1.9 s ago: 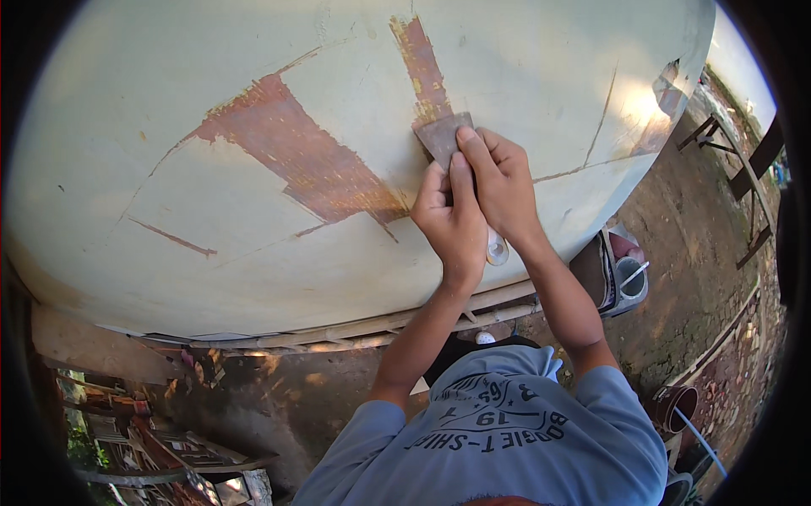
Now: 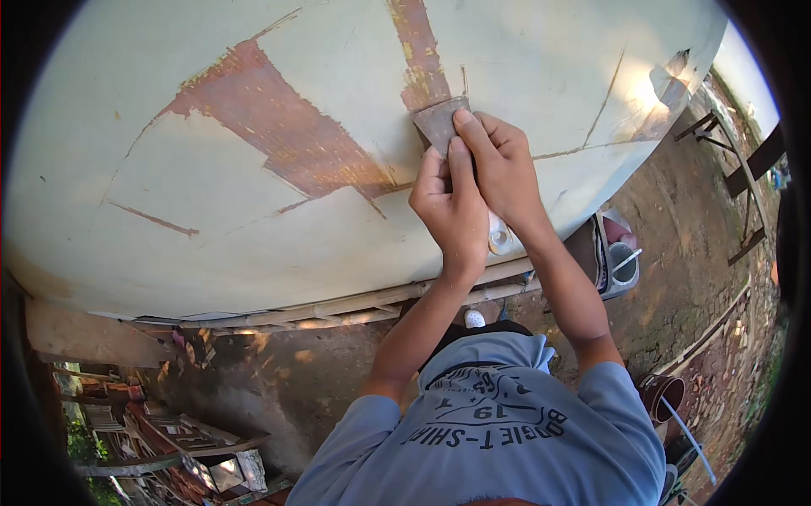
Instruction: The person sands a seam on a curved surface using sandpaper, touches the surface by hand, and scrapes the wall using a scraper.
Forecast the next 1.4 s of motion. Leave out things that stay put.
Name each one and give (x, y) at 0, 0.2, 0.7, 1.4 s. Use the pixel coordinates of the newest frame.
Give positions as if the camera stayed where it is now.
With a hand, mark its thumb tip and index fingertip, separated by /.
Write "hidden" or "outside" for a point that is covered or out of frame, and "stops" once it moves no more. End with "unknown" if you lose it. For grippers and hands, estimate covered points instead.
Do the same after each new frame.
metal scraper with white handle: (452, 142) (444, 115) (447, 129) (447, 147)
left hand: (455, 124)/(472, 146) (452, 120)/(471, 139) (450, 123)/(471, 139) (444, 146)/(462, 153)
right hand: (462, 105)/(458, 145) (460, 88)/(456, 133) (460, 92)/(456, 132) (458, 130)/(453, 156)

